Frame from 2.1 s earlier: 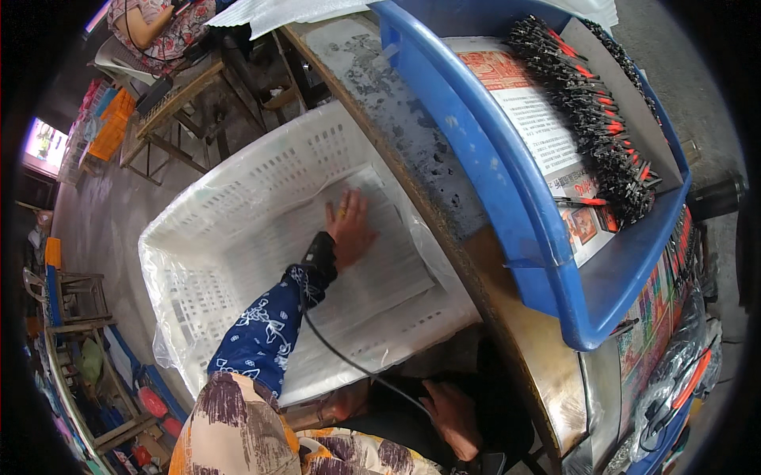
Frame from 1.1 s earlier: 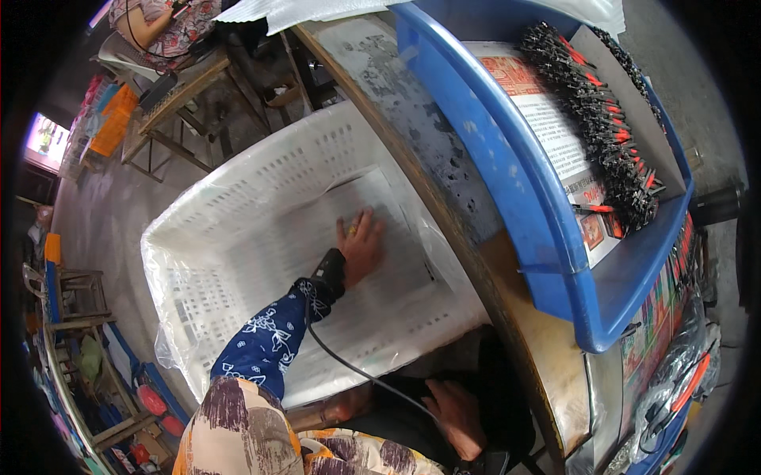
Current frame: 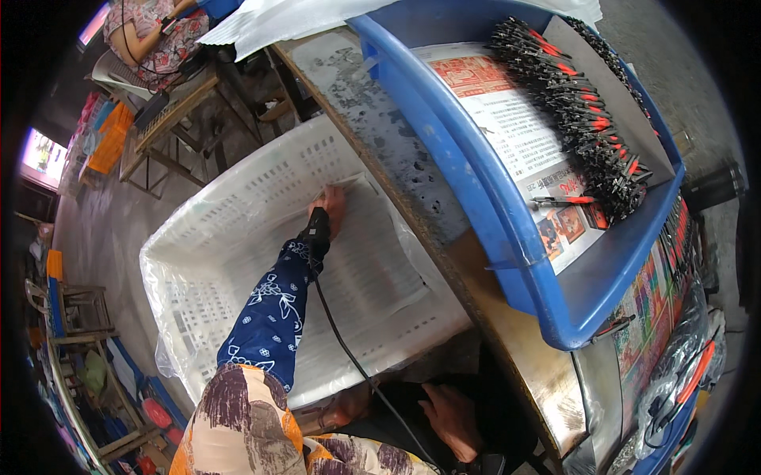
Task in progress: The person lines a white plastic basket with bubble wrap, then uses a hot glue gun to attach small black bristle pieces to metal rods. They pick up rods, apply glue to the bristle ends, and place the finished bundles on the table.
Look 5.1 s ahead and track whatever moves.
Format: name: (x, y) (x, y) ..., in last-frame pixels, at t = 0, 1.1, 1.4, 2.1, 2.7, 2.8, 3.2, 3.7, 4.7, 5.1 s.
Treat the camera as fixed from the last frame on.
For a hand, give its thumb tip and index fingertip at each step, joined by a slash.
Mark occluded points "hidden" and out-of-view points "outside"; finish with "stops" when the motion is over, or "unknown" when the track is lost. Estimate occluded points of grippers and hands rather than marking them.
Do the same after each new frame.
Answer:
white translucent liner sheet: (333, 264) (335, 261) (331, 262) (327, 266) (315, 259) (314, 258) (315, 260) (314, 262) (318, 268) (319, 269)
left hand: (336, 202)/(336, 196) (334, 214)/(333, 200) (367, 243)/(352, 212) (383, 264)/(374, 229) (401, 304)/(400, 267) (400, 303)/(400, 267) (401, 309)/(407, 275) (395, 298)/(402, 263) (339, 251)/(320, 217) (361, 244)/(348, 206)

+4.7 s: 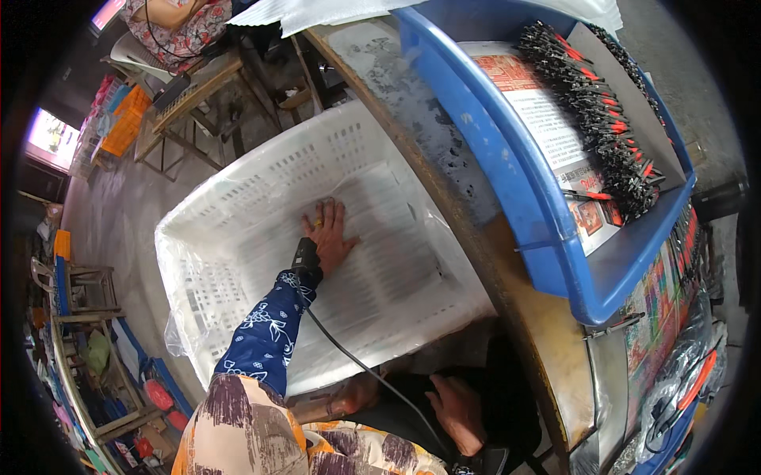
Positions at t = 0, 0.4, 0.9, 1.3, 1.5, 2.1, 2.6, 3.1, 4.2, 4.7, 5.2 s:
orange and black electric tool: (696, 385) (696, 385) (696, 385) (696, 385) (696, 385) (696, 385) (696, 385) (696, 385) (693, 359) (702, 391) hidden
white translucent liner sheet: (339, 252) (340, 252) (343, 252) (348, 253) (364, 356) stops
left hand: (356, 238)/(339, 204) (378, 232)/(367, 194) (384, 227)/(373, 187) (388, 221)/(377, 185) (389, 229)/(386, 194) (466, 324)/(473, 323) (566, 418)/(575, 422) (570, 420)/(579, 423) (689, 300)/(684, 292) (630, 400)/(632, 394) (455, 449)/(460, 443)
right hand: (429, 395)/(434, 379) (430, 395)/(435, 379) (431, 394)/(436, 377) (431, 394)/(436, 377) (441, 394)/(446, 375) outside/(497, 470) (654, 415)/(659, 405) (667, 371)/(661, 372) (685, 364)/(683, 372) (710, 386)/(705, 380) unknown

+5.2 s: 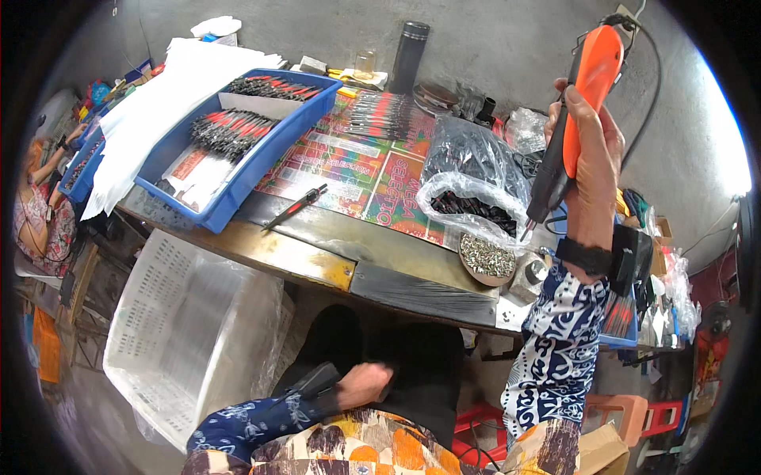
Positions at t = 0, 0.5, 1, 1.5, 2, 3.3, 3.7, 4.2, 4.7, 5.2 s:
orange and black electric tool: (575, 125) (591, 162) (595, 171) (664, 224) (620, 206) (500, 218) (456, 260) (521, 254) (564, 242) (566, 235)
left hand: (381, 388)/(381, 382) (376, 397)/(375, 395) (387, 370)/(387, 368) (364, 336)/(372, 321) (269, 144)/(267, 103) (422, 116)/(427, 103) (399, 89)/(401, 86) (375, 109)/(378, 107) (379, 140)/(382, 133) (381, 137)/(384, 134)
right hand: (569, 86)/(559, 86) (595, 132)/(590, 119) (595, 147)/(595, 128) (674, 207)/(681, 159) (576, 192)/(608, 159) (462, 250)/(462, 226) (412, 308)/(401, 273) (472, 279)/(476, 248) (523, 245)/(533, 222) (547, 228)/(540, 219)

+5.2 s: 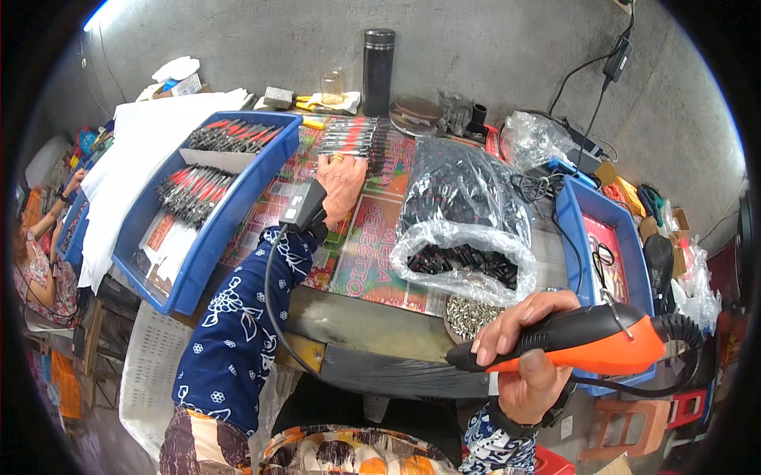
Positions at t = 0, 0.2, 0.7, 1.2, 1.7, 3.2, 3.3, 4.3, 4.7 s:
orange and black electric tool: (565, 342) (565, 357) (512, 422) (419, 455) (403, 435) (360, 436) (359, 436) (348, 439) (340, 434)
black and red rod-shaped compass: hidden (350, 168) (333, 334) (342, 398) (346, 402) (347, 391) stops
left hand: (354, 174)/(358, 170) (362, 165)/(361, 152) (341, 346)/(344, 323) (345, 393)/(349, 387) (351, 387)/(352, 385) stops
right hand: (533, 352)/(534, 309) (541, 368)/(540, 316) (472, 441)/(494, 359) (378, 473)/(403, 393) (356, 443)/(375, 390) (314, 445)/(341, 384) (317, 445)/(341, 383) outside/(343, 369) (303, 469)/(337, 371)

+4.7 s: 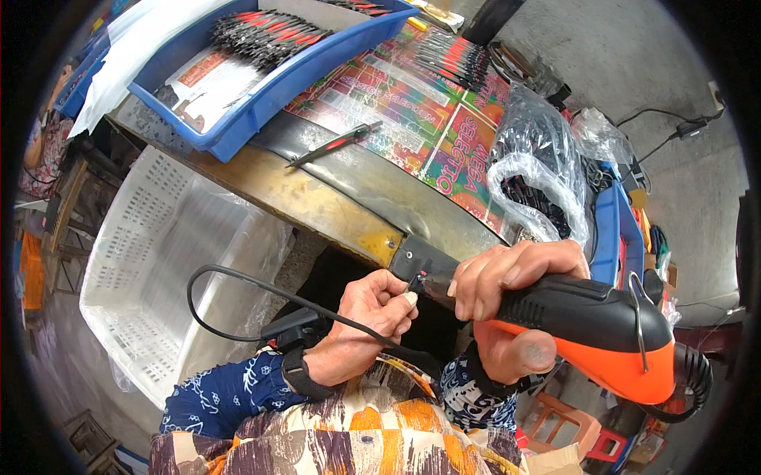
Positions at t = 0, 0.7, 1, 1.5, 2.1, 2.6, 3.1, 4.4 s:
orange and black electric tool: (568, 323) (563, 311) (559, 304) (555, 317) (599, 361) (596, 342) (605, 333) (614, 329)
black and red rod-shaped compass: (408, 292) (406, 280) (402, 282) (403, 307) (344, 146) (328, 122) hidden hidden
left hand: (416, 294)/(410, 294) (417, 296)/(408, 299) (416, 295)/(408, 298) (424, 293)/(411, 293) (345, 167)/(349, 147) (327, 128)/(327, 116) (432, 68)/(435, 62) (478, 57)/(482, 48)
right hand: (551, 373)/(516, 258) (435, 359)/(467, 264) (423, 342)/(462, 257) (446, 325)/(478, 249) (533, 369)/(578, 303) (543, 333)/(564, 309) (565, 332)/(573, 295) (589, 332)/(585, 294)

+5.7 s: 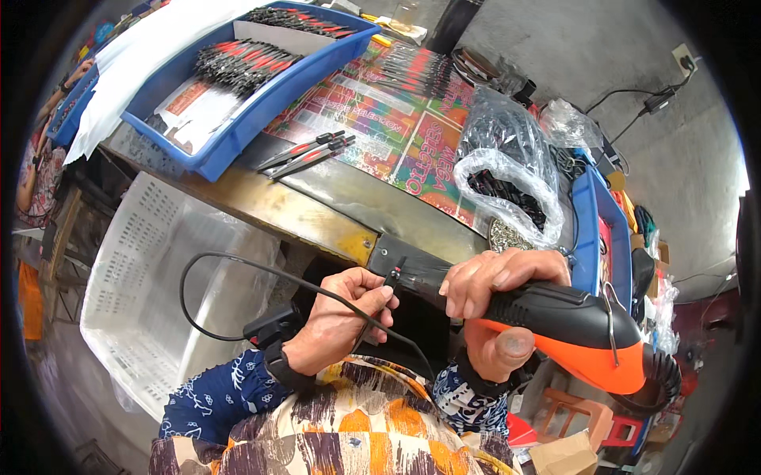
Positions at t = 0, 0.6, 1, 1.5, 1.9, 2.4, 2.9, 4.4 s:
orange and black electric tool: (545, 324) (531, 312) (532, 314) (528, 311) (523, 306) (523, 295) (524, 306) (511, 281)
right hand: (522, 363)/(508, 267) (521, 344)/(496, 261) (524, 370)/(499, 267) (518, 359)/(493, 265) (492, 353)/(474, 262) (508, 329)/(477, 247) (513, 377)/(482, 254) (450, 293)/(452, 233)

